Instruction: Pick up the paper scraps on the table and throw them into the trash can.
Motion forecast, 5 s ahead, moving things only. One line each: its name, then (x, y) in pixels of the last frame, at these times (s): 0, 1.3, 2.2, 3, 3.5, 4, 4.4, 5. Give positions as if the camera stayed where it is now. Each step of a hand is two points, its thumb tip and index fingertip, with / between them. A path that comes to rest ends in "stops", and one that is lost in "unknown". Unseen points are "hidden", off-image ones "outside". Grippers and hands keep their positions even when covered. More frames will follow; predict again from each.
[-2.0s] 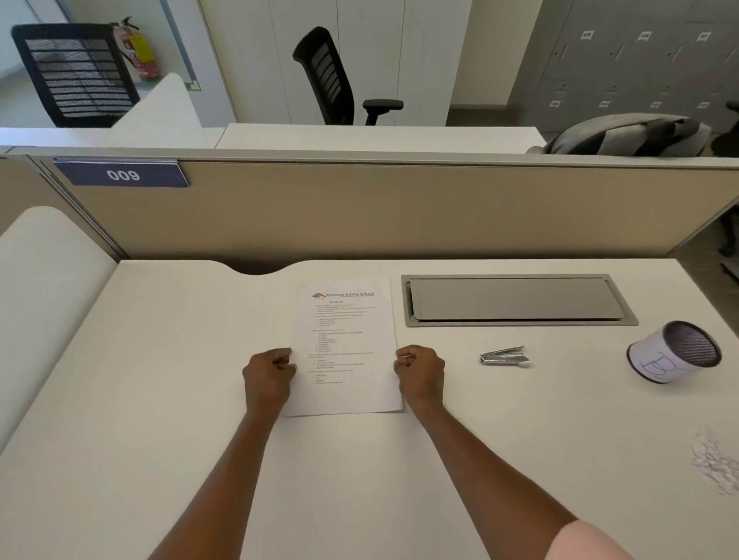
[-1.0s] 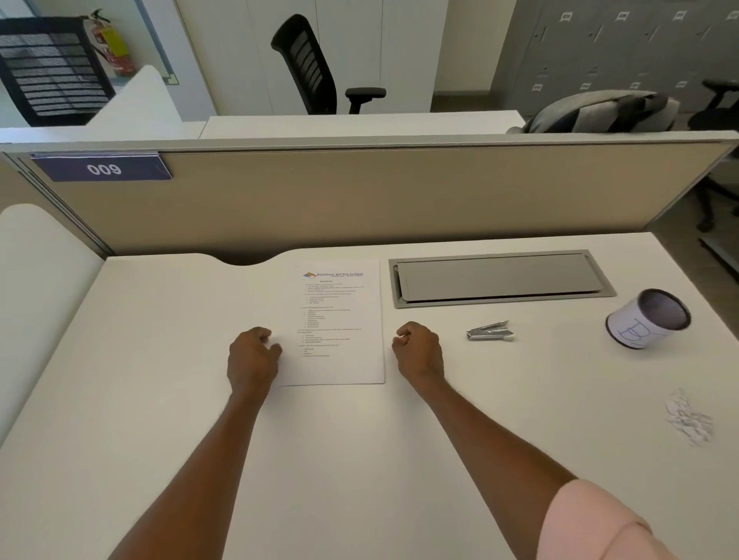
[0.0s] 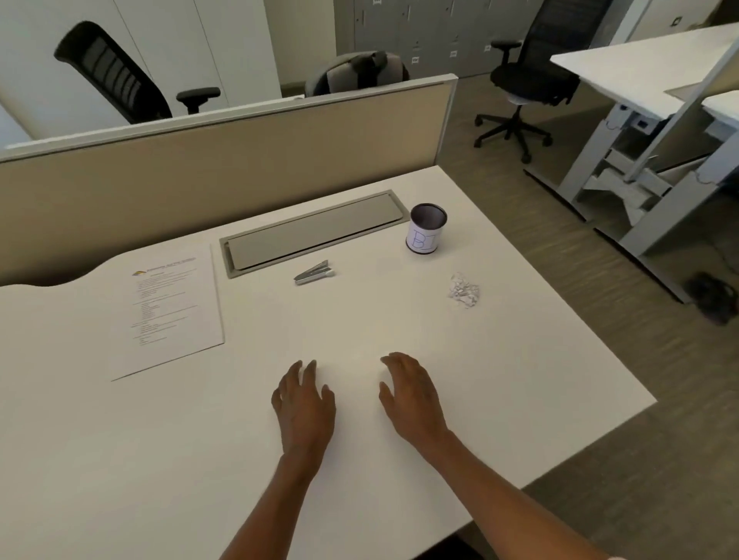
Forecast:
pinch of white paper scraps: hidden hidden hidden (454, 281) (460, 288) (460, 237) (428, 217) (427, 225)
left hand: (323, 389)/(310, 365) (410, 335)/(392, 319) stops
right hand: (384, 385)/(384, 361) (482, 286)/(478, 283) (430, 220)/(423, 218) (454, 286)/(449, 271) (468, 288)/(461, 289) (459, 238)/(457, 235) (430, 213)/(426, 214) (431, 205)/(426, 203)

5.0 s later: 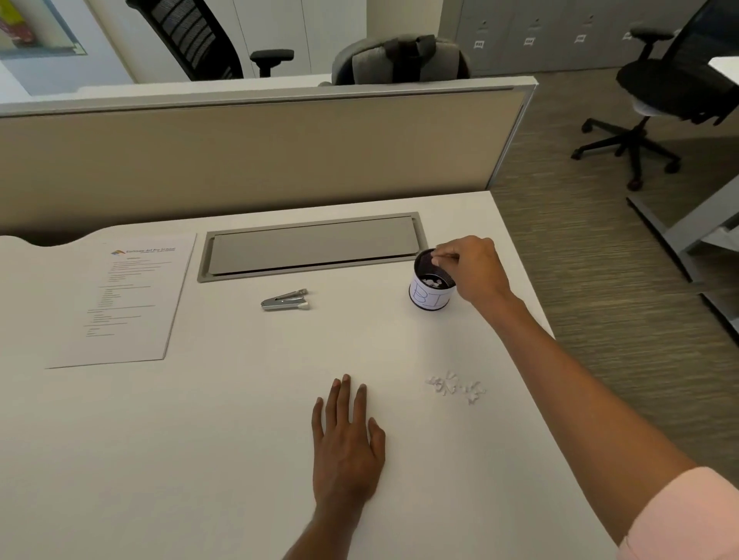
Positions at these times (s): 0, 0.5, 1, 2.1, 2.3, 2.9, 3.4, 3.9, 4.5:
bunch of white paper scraps: (455, 387) (455, 387) (444, 381) (467, 355) (462, 290) (434, 276) stops
right hand: (443, 259)/(438, 253) (461, 393)/(483, 353) (450, 397)/(450, 374) (465, 357)/(463, 346) (461, 291)/(463, 281) (452, 260)/(436, 252) (483, 343)/(475, 332) (425, 444)/(421, 396) (478, 441)/(457, 427)

